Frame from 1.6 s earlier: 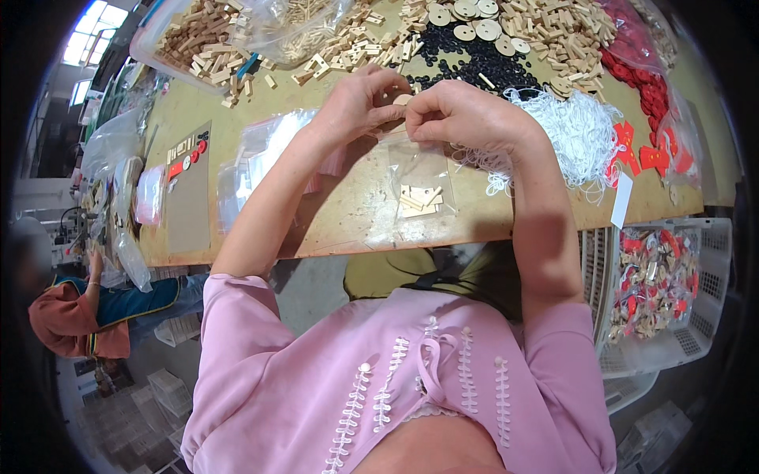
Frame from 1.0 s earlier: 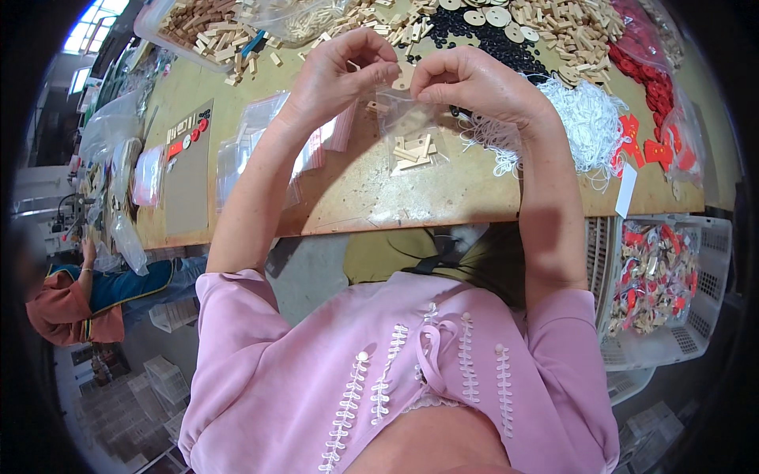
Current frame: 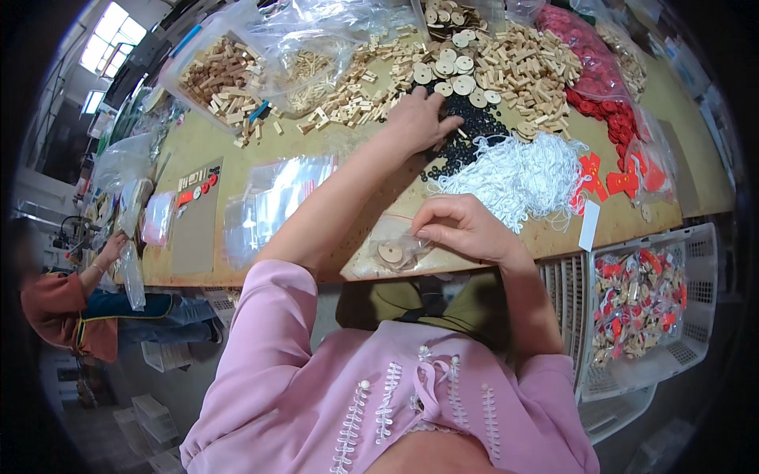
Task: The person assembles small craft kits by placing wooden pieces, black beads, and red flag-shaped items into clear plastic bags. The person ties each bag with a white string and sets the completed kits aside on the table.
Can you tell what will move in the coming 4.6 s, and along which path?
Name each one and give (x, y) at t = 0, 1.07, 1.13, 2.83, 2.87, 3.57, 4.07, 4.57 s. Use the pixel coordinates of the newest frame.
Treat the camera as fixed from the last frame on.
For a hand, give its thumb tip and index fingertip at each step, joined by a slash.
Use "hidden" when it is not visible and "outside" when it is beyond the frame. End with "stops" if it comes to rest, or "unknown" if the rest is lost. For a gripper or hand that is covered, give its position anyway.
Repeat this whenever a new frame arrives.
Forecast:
clear zip bag of kit parts: (393, 243) (403, 239) (402, 240) (401, 243) (401, 243) (401, 243) (401, 243) (411, 194)
round wooden disc: (390, 251) (396, 245) (395, 246) (395, 249) (395, 249) (395, 248) (395, 248) (409, 202)
handful of black beads: hidden (432, 115) (433, 119) (441, 132) (441, 132) (440, 131) (440, 129) (385, 123)
left hand: (457, 122)/(438, 101) (428, 97)/(443, 105) (422, 99)/(446, 108) (426, 108)/(461, 100) (427, 110)/(461, 101) (431, 116)/(461, 100) (430, 113)/(460, 98) (356, 92)/(393, 81)
right hand: (419, 237)/(416, 232) (428, 235)/(426, 232) (429, 236)/(425, 232) (431, 244)/(432, 237) (431, 244)/(432, 237) (432, 243)/(431, 237) (432, 238)/(431, 234) (430, 200)/(429, 191)

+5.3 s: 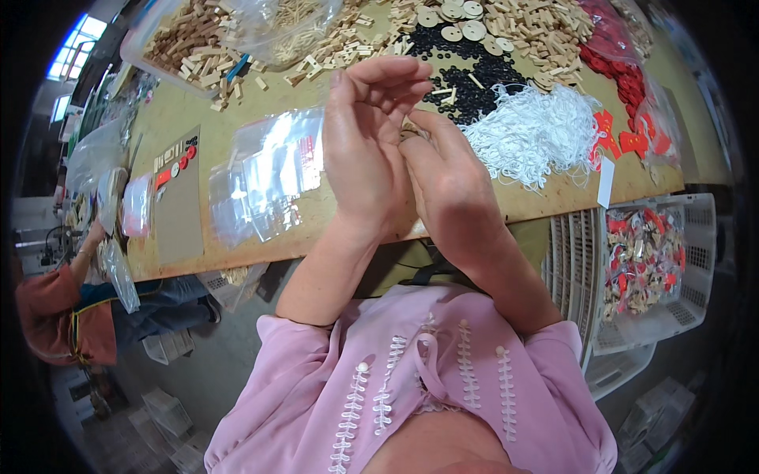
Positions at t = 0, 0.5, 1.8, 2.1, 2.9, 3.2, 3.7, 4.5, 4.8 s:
clear zip bag of kit parts: (410, 130) (546, 202) (556, 151) (540, 169) (566, 174) (569, 172) (568, 171) (565, 172) (568, 162)
round wooden disc: (494, 190) (539, 218) hidden hidden hidden hidden hidden hidden hidden
small bunch of wooden blocks: hidden hidden (545, 102) (545, 144) hidden hidden hidden hidden hidden
small bunch of wooden blocks: hidden hidden hidden hidden hidden hidden hidden (530, 70) (575, 95)
left hand: (325, 75)/(398, 64) (500, 68)/(507, 62) (532, 115)/(551, 88) (532, 153)/(557, 139) (506, 63)/(513, 54) (505, 60)/(509, 53) (512, 54)/(509, 44) (538, 77)/(531, 76) (578, 113)/(578, 107)
right hand: (411, 164)/(407, 147) (567, 204)/(572, 198) (572, 184)/(573, 174) (554, 188)/(556, 177) (574, 201)/(576, 190) (577, 200)/(580, 188) (575, 198)/(578, 186) (575, 192)/(582, 182) (581, 182)/(583, 177)

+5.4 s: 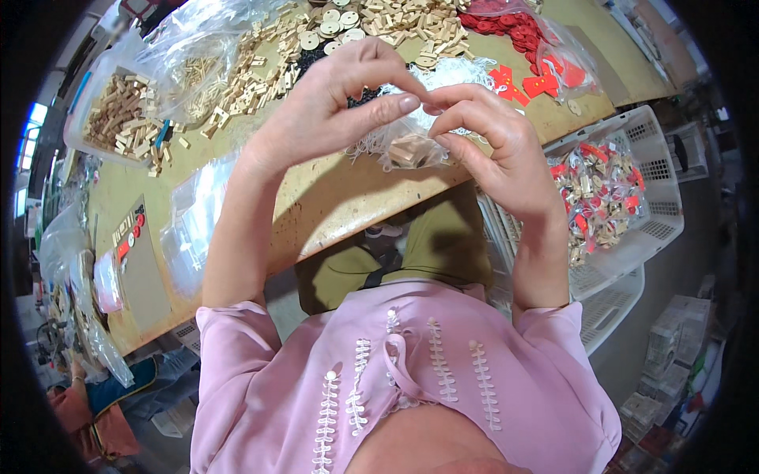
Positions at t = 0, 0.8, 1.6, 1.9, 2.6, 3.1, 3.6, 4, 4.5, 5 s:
clear zip bag of kit parts: (412, 140) (415, 120) (414, 124) (414, 125) (410, 120) (395, 109) (395, 109) (392, 109) (410, 114) (386, 124)
red round discs: hidden hidden hidden hidden hidden hidden hidden (514, 58) (418, 76) (385, 112)
left hand: (411, 109)/(415, 96) (412, 157)/(408, 144) (413, 168)/(407, 145) (413, 164)/(401, 147) (403, 157)/(398, 141) (391, 145)/(384, 136) (395, 146)/(382, 138) (393, 146)/(380, 138) (388, 146)/(387, 134) (381, 128)/(379, 114)
right hand: (448, 137)/(440, 130) (499, 30)/(502, 18) (530, 40)/(525, 34) (503, 68)/(508, 57) (498, 65)/(503, 54) (496, 60)/(506, 56) (507, 59)/(513, 52) (508, 62)/(515, 55) (419, 86)/(410, 69) (464, 131)/(456, 124)

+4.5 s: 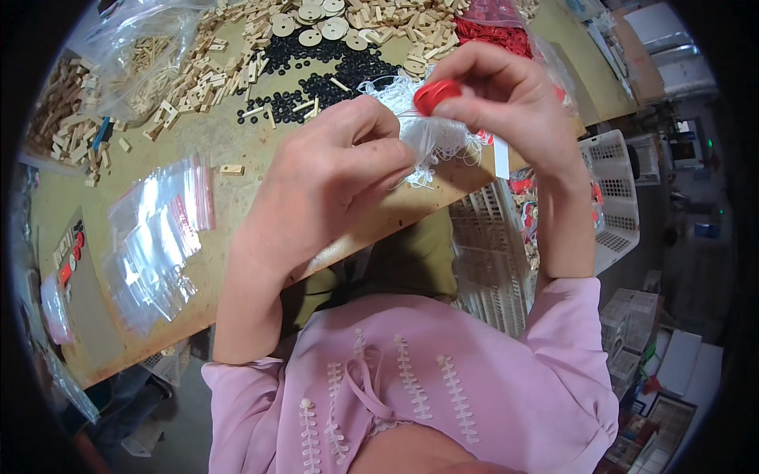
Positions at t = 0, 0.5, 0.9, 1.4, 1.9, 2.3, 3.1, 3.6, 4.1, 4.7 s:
clear zip bag of kit parts: (425, 142) (394, 151) (380, 145) (381, 145) (388, 148) (387, 154) (385, 152) (351, 177) (352, 180) (339, 196)
red round discs: (436, 96) (395, 136) (381, 149) (380, 158) hidden hidden hidden hidden hidden hidden
red flag strip with white back: (502, 158) (502, 158) (502, 158) (507, 147) (496, 155) (497, 154) (495, 153) (448, 109) (369, 161) (361, 164)
left hand: (392, 176)/(396, 164) (387, 155)/(390, 138) (366, 144)/(369, 132) (368, 149)/(372, 137) (375, 158)/(376, 147) (374, 156)/(376, 145) (374, 155)/(376, 144) (330, 182)/(336, 168) (341, 187)/(343, 174) (338, 187)/(340, 171)
right hand: (437, 109)/(428, 85) (471, 162)/(465, 155) (504, 185)/(505, 163) (518, 159)/(513, 153) (498, 180)/(500, 166) (496, 180)/(500, 166) (502, 164)/(500, 159) (509, 91)/(492, 73) (384, 139)/(373, 147) (384, 112)/(367, 117)

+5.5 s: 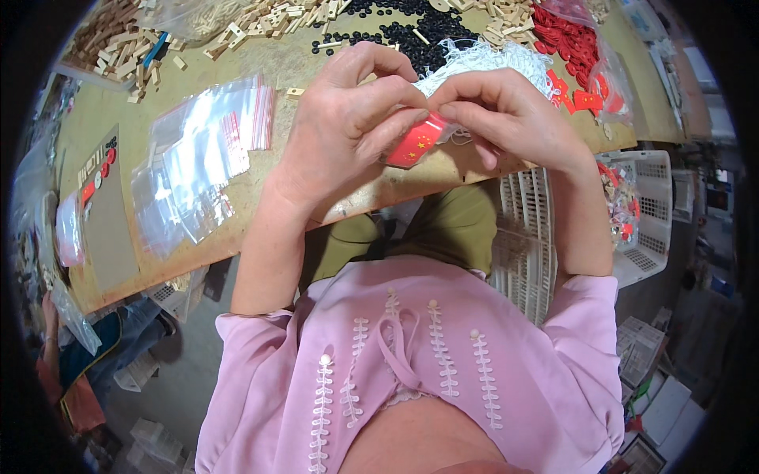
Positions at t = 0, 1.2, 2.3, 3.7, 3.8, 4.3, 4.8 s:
clear zip bag of kit parts: (417, 140) (447, 213) (432, 184) (375, 160) (374, 160) (372, 155) (373, 169)
red flag strip with white back: (416, 141) (446, 211) (434, 188) (375, 152) (376, 151) (370, 155) (369, 170)
short white string: hidden hidden (332, 106) (367, 167) (366, 167) (368, 147) (384, 145)
left hand: (416, 120)/(413, 105) (414, 80)/(411, 70) (316, 116)/(315, 99) (375, 192)/(364, 149) (375, 192)/(364, 152) (349, 168)/(328, 136) (359, 151)/(356, 147)
right hand: (440, 120)/(432, 122) (467, 225)/(466, 220) (454, 185)/(448, 179) (397, 165)/(381, 155) (395, 168)/(379, 159) (400, 161)/(387, 149) (389, 162)/(379, 158)

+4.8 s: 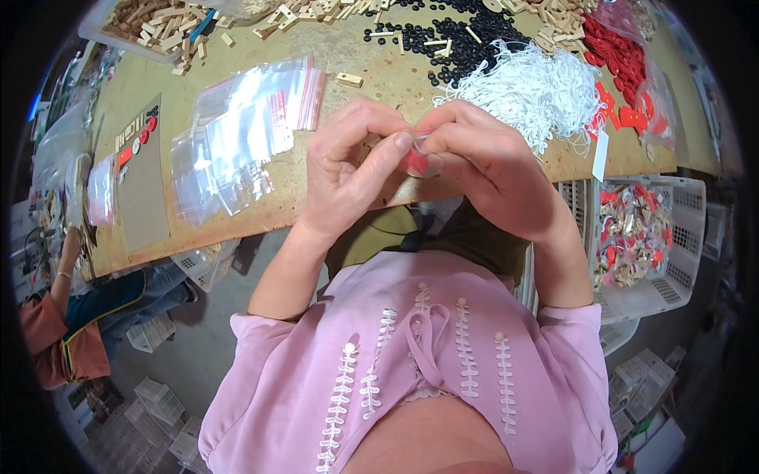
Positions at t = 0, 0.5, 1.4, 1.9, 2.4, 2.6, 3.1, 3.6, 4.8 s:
clear zip bag of kit parts: (419, 160) (427, 145) (479, 197) hidden hidden hidden hidden hidden hidden
red flag strip with white back: (415, 161) (420, 154) (477, 200) hidden hidden hidden hidden hidden hidden
short white string: (433, 138) (448, 137) (501, 188) hidden hidden hidden hidden hidden hidden
empty clear zip bag: hidden hidden hidden hidden (301, 132) (388, 165) (418, 165) (416, 153) (329, 98)
left hand: (407, 141)/(404, 137) (403, 119)/(398, 113) (420, 193)/(418, 188) (250, 133)/(238, 139) (274, 144)/(272, 141) (352, 164)/(345, 161) (398, 159)/(393, 153) (392, 183)/(376, 180) (241, 46)/(233, 26)
right hand: (435, 155)/(426, 150) (463, 124)/(455, 102) (525, 167)/(513, 160) (681, 235)/(687, 225) (454, 154)/(439, 154) (407, 165)/(394, 171) (410, 150)/(416, 166) (435, 138)/(433, 141) (349, 83)/(339, 76)

